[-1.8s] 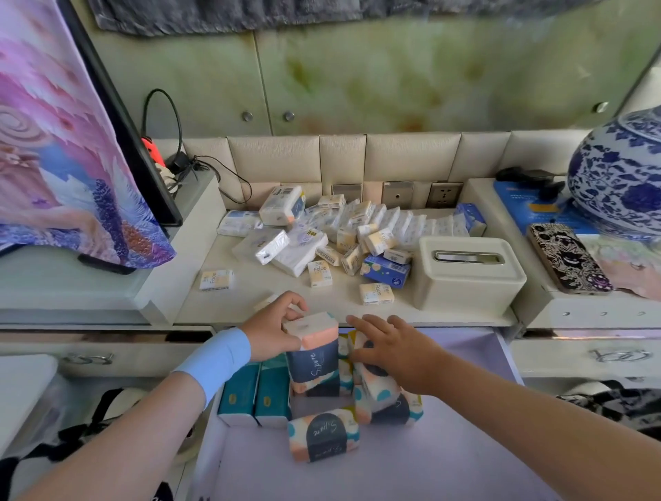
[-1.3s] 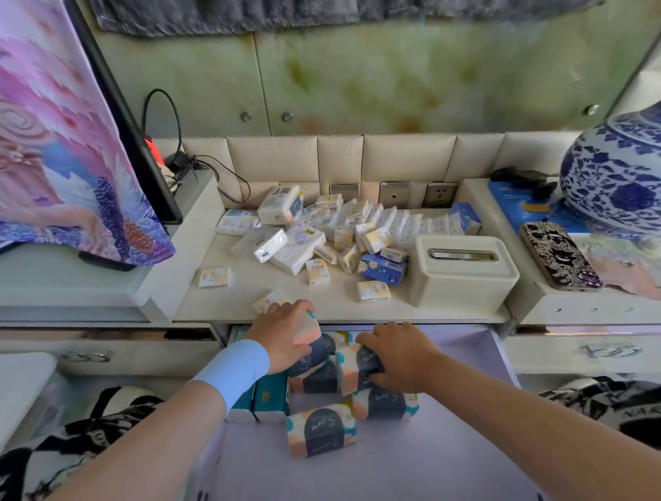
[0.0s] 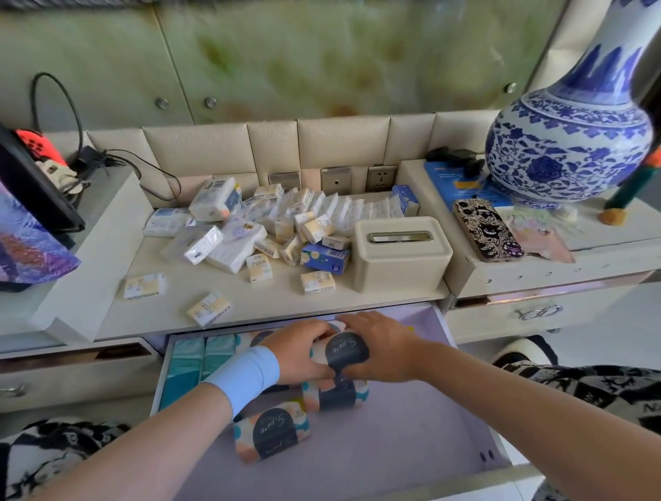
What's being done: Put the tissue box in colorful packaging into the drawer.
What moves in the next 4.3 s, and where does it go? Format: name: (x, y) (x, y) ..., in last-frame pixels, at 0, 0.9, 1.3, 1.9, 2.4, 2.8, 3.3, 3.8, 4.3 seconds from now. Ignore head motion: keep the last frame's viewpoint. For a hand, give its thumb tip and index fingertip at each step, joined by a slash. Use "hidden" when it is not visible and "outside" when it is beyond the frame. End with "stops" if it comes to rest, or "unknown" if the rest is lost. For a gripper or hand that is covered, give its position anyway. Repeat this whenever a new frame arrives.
colorful tissue pack: (342, 350) (385, 367) (388, 363) (394, 360) (394, 360) (394, 360) (394, 360) (394, 360) hidden
colorful tissue pack: (272, 431) (275, 398) (273, 405) stops
colorful tissue pack: hidden (282, 363) (279, 363) (266, 368) (266, 368) (266, 368) (266, 368) (266, 368) hidden
colorful tissue pack: (215, 198) (215, 198) (215, 198) (215, 198) (210, 192) (215, 194) (269, 229) (310, 301) (404, 380)
left hand: (340, 371)/(342, 336) (275, 394)/(281, 378) (281, 405)/(288, 363) (224, 249)/(227, 232) (199, 204)/(192, 203) (202, 192)/(207, 199) (244, 241)/(244, 201) (301, 322)/(297, 293) (328, 399)/(340, 343)
right hand: (345, 365)/(335, 323) (392, 367)/(380, 336) (359, 364)/(359, 335) (267, 249)/(264, 242) (212, 212)/(222, 189) (220, 212)/(219, 174) (281, 251)/(281, 220) (318, 324)/(311, 271) (413, 392)/(387, 353)

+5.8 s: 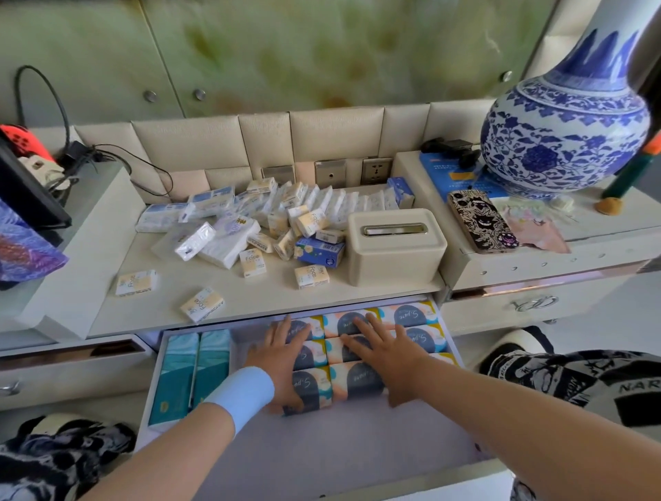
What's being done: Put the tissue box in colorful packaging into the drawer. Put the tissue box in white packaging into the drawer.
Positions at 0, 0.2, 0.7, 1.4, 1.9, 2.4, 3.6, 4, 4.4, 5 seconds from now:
white tissue pack: (229, 241) (229, 241) (229, 241) (229, 241) (229, 241) (213, 239) (152, 252) (162, 247) (171, 266) (243, 463)
white tissue pack: (184, 241) (184, 241) (184, 241) (184, 241) (196, 238) (183, 250) (133, 301) (145, 307) (146, 320) (189, 363)
left hand: (301, 401)/(306, 322) (293, 411)/(273, 332) (306, 385)/(278, 330) (303, 359)/(292, 334) (206, 252)/(203, 225) (174, 267)/(183, 245) (119, 309)/(104, 272) (131, 284)/(111, 278) (131, 297)/(131, 289) (179, 345)/(152, 341)
right hand: (387, 395)/(345, 331) (408, 375)/(363, 328) (361, 391)/(334, 341) (323, 342)/(316, 319) (268, 271)/(261, 253) (212, 270)/(230, 214) (154, 270)/(190, 246) (172, 255)/(201, 239) (210, 265)/(215, 261) (260, 438)/(272, 421)

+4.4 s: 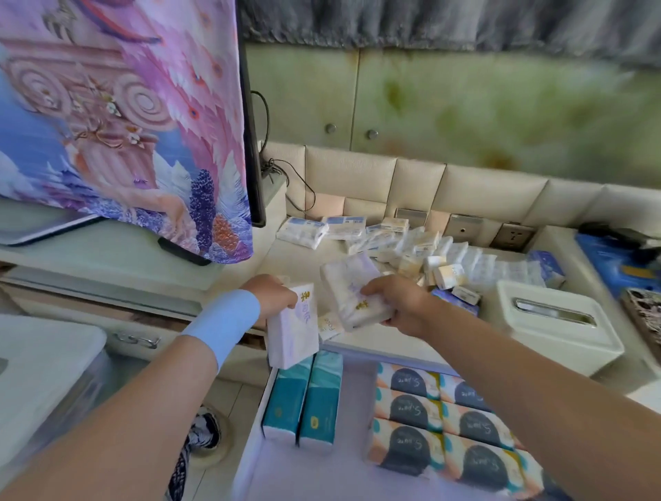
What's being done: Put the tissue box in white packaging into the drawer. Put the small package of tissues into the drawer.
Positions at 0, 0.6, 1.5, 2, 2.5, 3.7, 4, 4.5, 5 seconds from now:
white tissue pack: (355, 290) outside outside outside outside hidden hidden hidden hidden
white tissue pack: (293, 326) (343, 386) (379, 417) (367, 493) outside (272, 495) stops
small yellow-white tissue packet: (329, 325) (329, 325) (329, 325) (329, 325) (329, 325) (329, 325) (329, 325) (343, 328) (364, 374)
small yellow-white tissue packet: (382, 300) (382, 300) (382, 300) (382, 300) (382, 300) (382, 300) (382, 300) (382, 300) (380, 322)
left hand: (291, 302)/(285, 293) (334, 366)/(318, 355) (375, 399)/(362, 381) (331, 455)/(346, 421) (296, 437)/(340, 396) (289, 483)/(319, 405) (327, 374)/(329, 345) (335, 338)/(338, 323) (354, 384)/(361, 374)
right hand: (361, 293)/(363, 289) (374, 494)/(382, 478) (403, 414)/(392, 406) (382, 462)/(375, 448) (378, 480)/(378, 462) (314, 489)/(309, 499) (352, 395)/(339, 399) (389, 326)/(384, 279) (388, 337)/(390, 322)

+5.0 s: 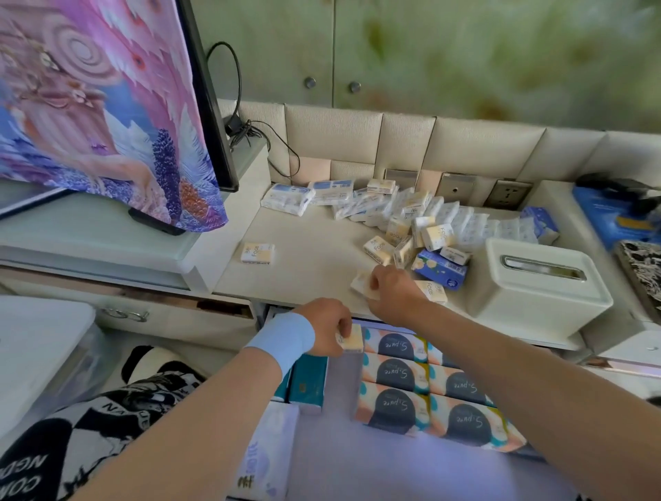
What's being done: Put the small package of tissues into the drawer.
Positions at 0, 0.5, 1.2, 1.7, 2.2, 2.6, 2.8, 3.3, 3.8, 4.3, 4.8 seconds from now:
small yellow-white tissue packet: (349, 337) (352, 376) (348, 369) (345, 363) stops
small yellow-white tissue packet: (366, 285) (373, 341) (339, 358) (334, 389) (341, 383) (341, 383) (341, 383) (341, 383) (341, 383) hidden hidden
small yellow-white tissue packet: (432, 292) (432, 292) (432, 292) (432, 292) (432, 292) (424, 290) (392, 299) (363, 282) (366, 290) (334, 394) (332, 406)
small yellow-white tissue packet: (257, 253) (257, 253) (257, 253) (257, 253) (257, 253) (257, 253) (257, 253) (289, 258) (320, 292) (315, 362) (310, 364)
left hand: (338, 347)/(345, 336) (338, 378)/(341, 371) (314, 350)/(325, 331) (324, 366)/(329, 337) (332, 361)/(333, 341) (363, 323)/(367, 302) (328, 283)/(332, 260) (294, 275)/(309, 244) (327, 301)/(325, 280) (308, 380)/(329, 351) (304, 379)/(326, 352)
right hand: (373, 300)/(375, 285) (377, 367)/(373, 334) (345, 372)/(339, 347) (344, 388)/(342, 371) (348, 359)/(351, 361) (417, 323)/(409, 288) (398, 323)/(380, 289) (365, 289)/(359, 266) (370, 300)/(365, 279) (340, 408)/(345, 398) (336, 414)/(342, 386)

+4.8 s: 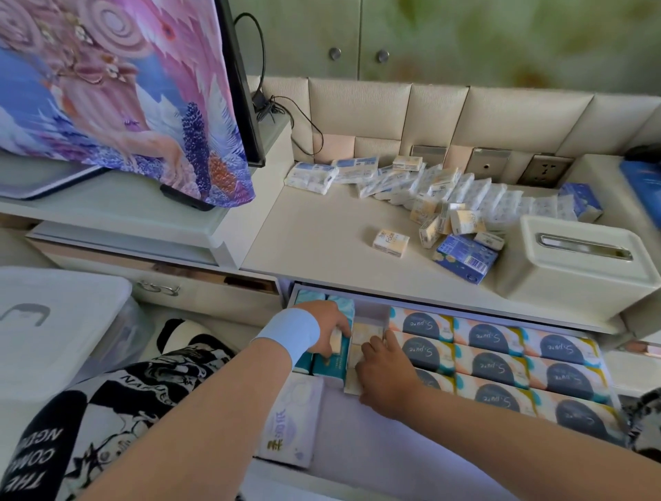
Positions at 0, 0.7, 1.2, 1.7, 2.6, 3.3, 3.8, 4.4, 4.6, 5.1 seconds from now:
small yellow-white tissue packet: (335, 340) (366, 323) (364, 327) (369, 323) stops
small yellow-white tissue packet: (390, 243) (390, 243) (390, 243) (399, 240) (379, 248) (346, 317) (341, 337) (361, 384) (360, 372) (363, 371)
small yellow-white tissue packet: (430, 231) (430, 231) (430, 231) (430, 231) (405, 235) (364, 353) (358, 351) (363, 346) stops
left hand: (329, 353)/(350, 328) (362, 336)/(368, 311) (333, 331)/(352, 314) (374, 257)/(383, 247) (368, 258)/(373, 241) (336, 326)/(340, 313) (333, 343)/(338, 329) (331, 369)/(354, 330) (327, 360)/(350, 332) (384, 284)/(385, 276)
right hand: (359, 388)/(365, 362) (369, 341)/(376, 325) (378, 326)/(379, 327) (442, 257)/(442, 241) (413, 237)/(414, 226) (370, 366)/(380, 355) (365, 338)/(363, 332) (367, 400)/(377, 386) (364, 381)/(370, 359) (398, 291)/(398, 296)

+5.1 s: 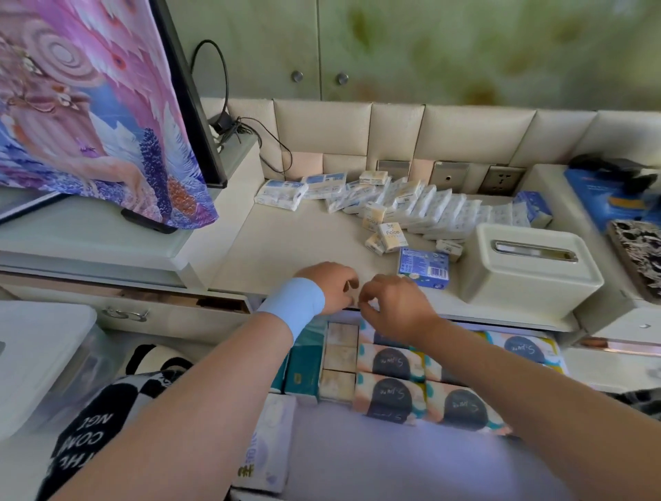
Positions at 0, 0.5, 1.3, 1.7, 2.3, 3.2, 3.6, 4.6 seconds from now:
small yellow-white tissue packet: (393, 237) (393, 237) (393, 237) (393, 237) (393, 237) (393, 237) (393, 237) (330, 230)
small yellow-white tissue packet: (449, 248) (424, 255) (385, 267) (343, 342) (336, 337) (343, 334) stops
small yellow-white tissue packet: (375, 243) (384, 232) (347, 273) (318, 302) (317, 319) (336, 360) (342, 361) (342, 361)
left hand: (352, 296)/(354, 288) (377, 256)/(409, 237) (339, 286)/(350, 254) (310, 320)/(312, 289) (310, 317)/(317, 304) (314, 354)/(323, 335) (335, 290)/(338, 287) (343, 250)/(327, 223)
right hand: (366, 302)/(367, 307) (443, 258)/(435, 243) (381, 279)/(384, 263) (340, 352)/(353, 337) (340, 358)/(351, 353) (344, 384)/(354, 368) (349, 295)/(348, 293) (364, 215)/(364, 206)

